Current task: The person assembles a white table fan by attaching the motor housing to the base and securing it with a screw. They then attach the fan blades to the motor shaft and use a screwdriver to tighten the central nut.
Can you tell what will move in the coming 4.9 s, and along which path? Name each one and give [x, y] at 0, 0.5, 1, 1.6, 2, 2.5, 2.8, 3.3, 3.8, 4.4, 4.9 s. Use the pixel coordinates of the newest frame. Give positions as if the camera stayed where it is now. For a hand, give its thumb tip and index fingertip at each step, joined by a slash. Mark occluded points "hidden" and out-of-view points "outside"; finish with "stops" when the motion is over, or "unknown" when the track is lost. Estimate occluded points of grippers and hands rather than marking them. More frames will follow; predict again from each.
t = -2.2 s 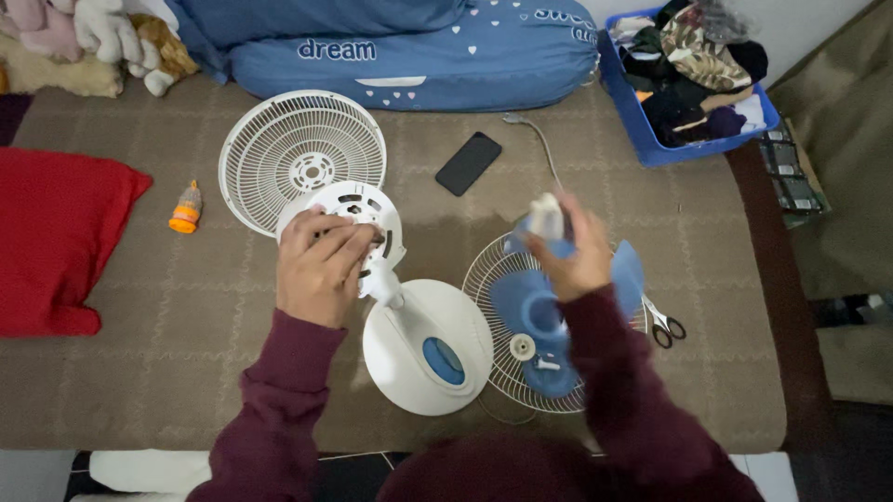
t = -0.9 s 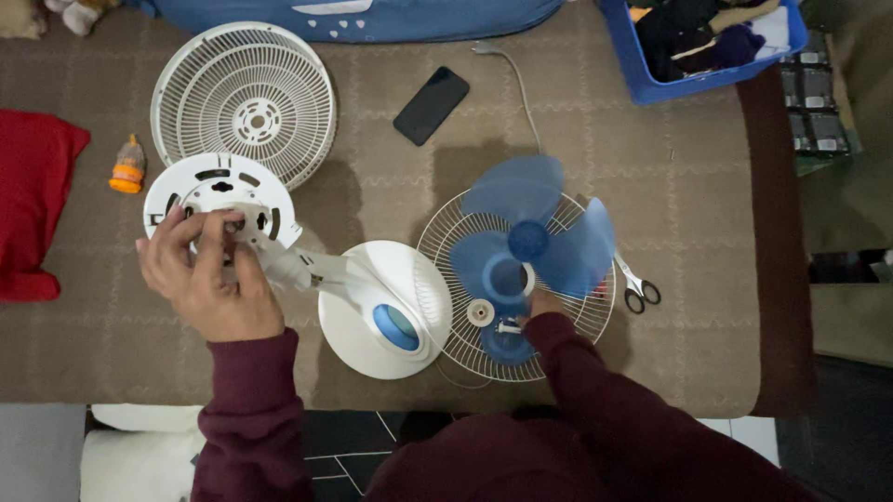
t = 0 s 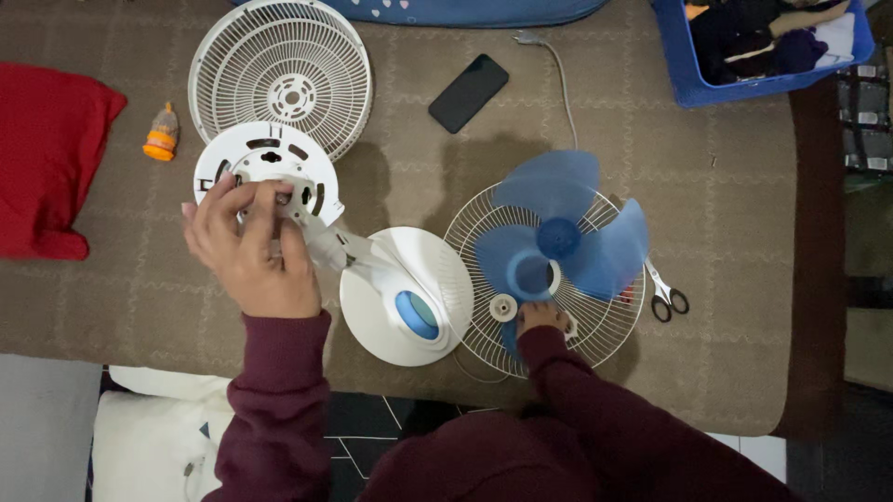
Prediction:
white table fan body with motor housing and base: [274, 184] [274, 188] [272, 176] [272, 182] [282, 180] [278, 183] [262, 195] [281, 150] [320, 130] [281, 137] [252, 156]
red-handled screwdriver: [627, 294] [627, 294] [627, 294] [626, 294] [625, 293] [646, 267] [682, 229] hidden hidden hidden hidden
small metal screw: [713, 162] [713, 162] [713, 162] [713, 162] [713, 162] [713, 162] [713, 162] [741, 133] [580, 186] [509, 183] [357, 176]
left hand: [284, 223]/[285, 191] [304, 232]/[277, 207] [321, 239]/[315, 211] [272, 206]/[273, 198] [249, 174]/[247, 170] [235, 199]/[240, 196] [216, 225]/[233, 210] [267, 189]/[260, 178] [324, 149]/[325, 157] [328, 162]/[325, 159] [313, 180]/[305, 173]
right hand: [518, 319]/[522, 314] [507, 303]/[516, 293] [323, 225]/[334, 186] [588, 206]/[597, 192] [633, 291]/[638, 290] [646, 259]/[647, 267] [680, 219]/[680, 234] [713, 145]/[717, 144] [581, 195]/[577, 195] [525, 306]/[524, 301] [446, 194]/[446, 171]

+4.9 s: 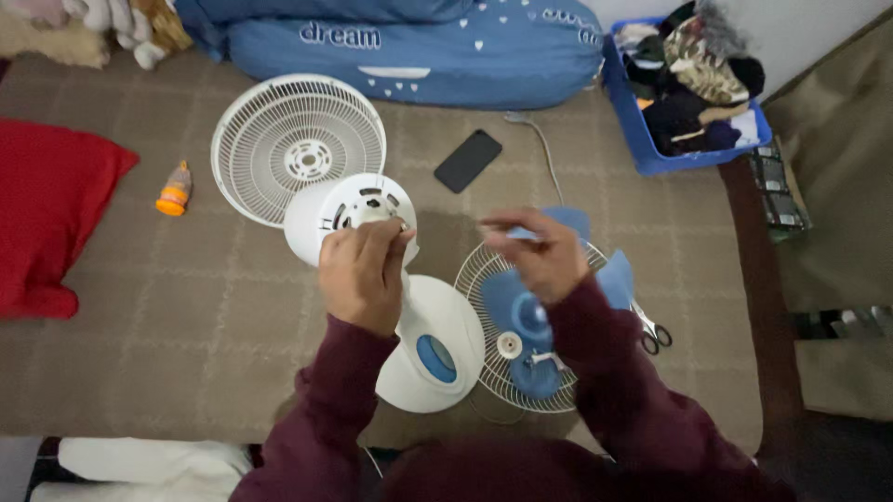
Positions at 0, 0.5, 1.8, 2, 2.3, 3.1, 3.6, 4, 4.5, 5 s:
red-handled screwdriver: hidden [452, 245] [449, 222] [455, 242] [456, 242] [455, 242] [454, 240] [453, 238] [459, 202] [447, 202]
small metal screw: [484, 227] [394, 226] hidden hidden hidden hidden hidden hidden hidden [375, 214]
left hand: [407, 236]/[401, 230] [395, 237]/[389, 225] [385, 257]/[382, 240] [381, 260]/[377, 242] [388, 259]/[378, 243] [383, 266]/[375, 238] stops
right hand: [497, 248]/[493, 229] [400, 235]/[403, 223] [416, 197]/[409, 205] [420, 215]/[409, 214] [413, 211]/[403, 213] [412, 217]/[405, 217] [405, 217]/[399, 216] [404, 217]/[400, 218] [402, 219]/[401, 212] [385, 221]/[379, 212]

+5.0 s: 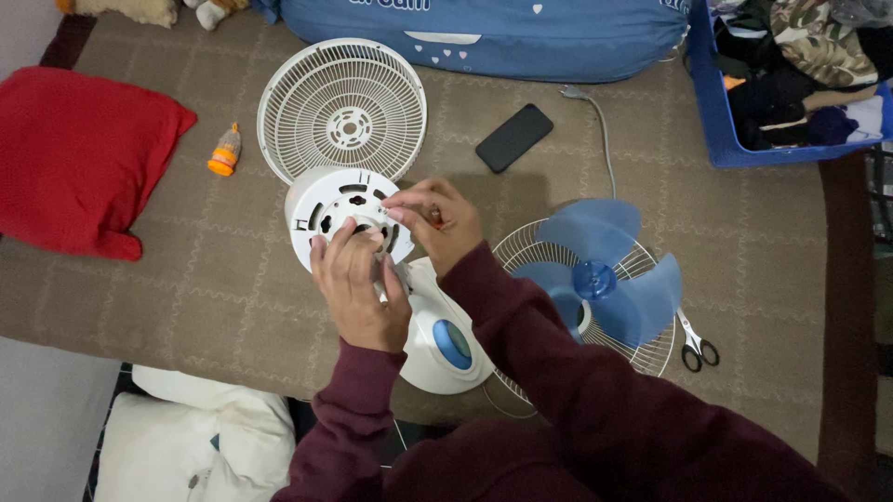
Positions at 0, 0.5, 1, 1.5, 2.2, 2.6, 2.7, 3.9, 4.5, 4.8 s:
red-handled screwdriver: [437, 223] [431, 226] [430, 241] [431, 226] [428, 221] [429, 227] [432, 228] [414, 217] [414, 218] [398, 214]
right hand: [396, 215]/[389, 205] [391, 216]/[387, 209] [394, 210]/[390, 201] [389, 218]/[385, 212] [385, 219]/[392, 211] [387, 223]/[392, 209] [392, 225]/[407, 201] [421, 232]/[419, 205] [421, 231]/[416, 210] [402, 225]/[401, 202]

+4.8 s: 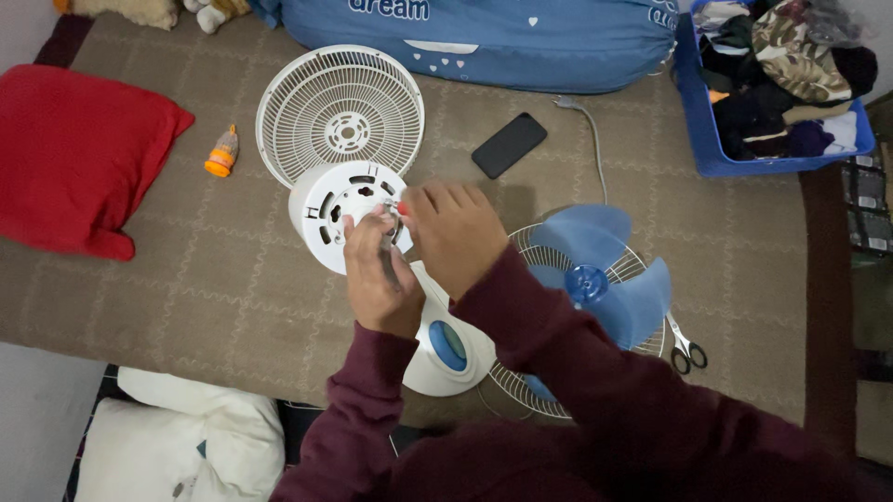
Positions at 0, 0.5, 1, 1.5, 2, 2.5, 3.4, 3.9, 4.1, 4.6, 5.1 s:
left hand: [390, 252]/[390, 222] [389, 257]/[389, 223] [387, 258]/[386, 222] [386, 256]/[383, 218] [383, 255]/[380, 217] [384, 258]/[382, 218] [383, 256]/[379, 215] [382, 254]/[379, 216] [381, 257]/[378, 216] [384, 255]/[380, 215] [398, 235]/[383, 205]
right hand: [409, 220]/[408, 198] [398, 207]/[420, 201] [414, 202]/[415, 181] [425, 209]/[406, 194] [410, 193]/[406, 185] [400, 206]/[430, 200] [416, 206]/[407, 197] [396, 208]/[428, 193] [411, 200]/[401, 196] [392, 215]/[432, 203] [420, 221]/[410, 189]

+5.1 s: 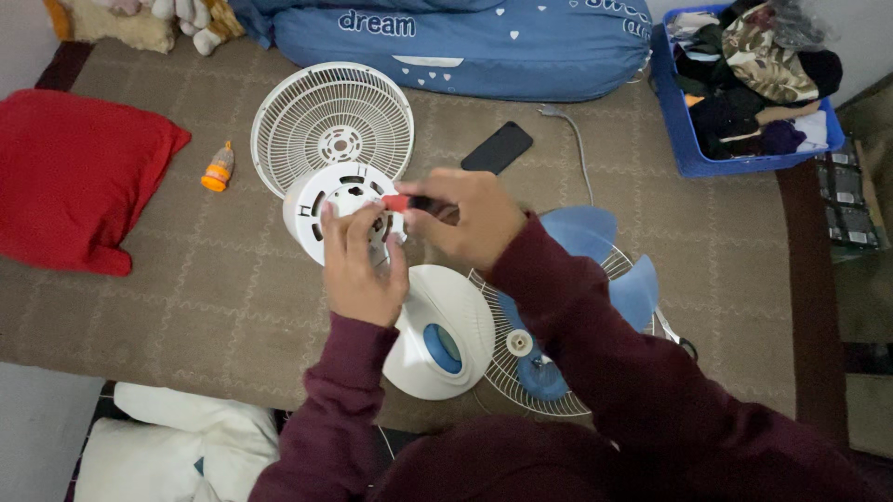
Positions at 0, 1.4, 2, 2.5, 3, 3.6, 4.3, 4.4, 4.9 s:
left hand: [392, 235]/[377, 206] [396, 213]/[383, 190] [393, 239]/[371, 239] [385, 256]/[374, 243] [383, 255]/[373, 245] stops
right hand: [412, 219]/[403, 190] [420, 201]/[399, 183] [401, 204]/[408, 195] [416, 214]/[436, 201] [417, 205]/[389, 196] [407, 200]/[395, 194] [399, 203]/[404, 197] [399, 190]/[402, 184] [415, 203]/[399, 185]

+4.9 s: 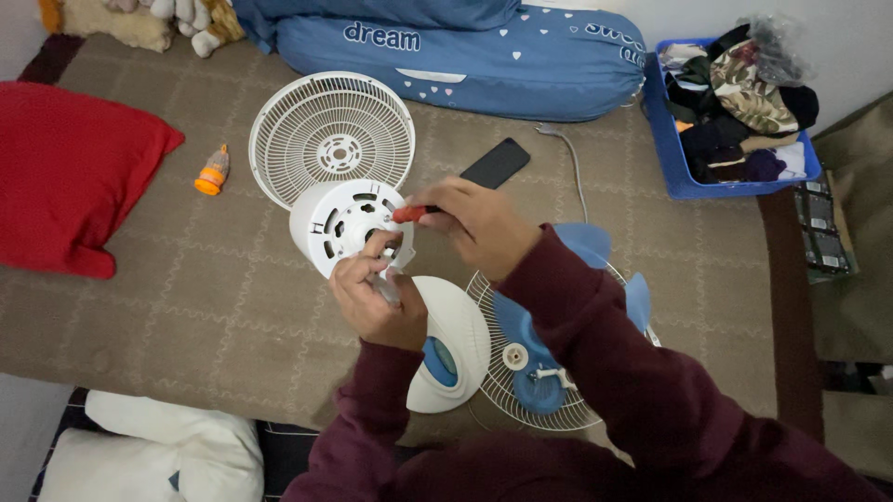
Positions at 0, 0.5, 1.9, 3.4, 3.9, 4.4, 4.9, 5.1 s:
red-handled screwdriver: [413, 213] [416, 218] [567, 301] [410, 224] [409, 222] [403, 224] [416, 220] [543, 240]
left hand: [390, 271]/[383, 264] [393, 274]/[385, 262] [394, 267]/[377, 246] [395, 253]/[378, 258] [395, 251]/[379, 260] [383, 253]/[376, 261] [394, 245]/[380, 258] [397, 253]/[380, 250]
right hand: [428, 219]/[413, 201] [400, 221]/[434, 219] [564, 302]/[554, 279] [424, 238]/[413, 221] [418, 239]/[414, 217] [418, 240]/[405, 221] [423, 229]/[421, 220] [541, 253]/[538, 235]

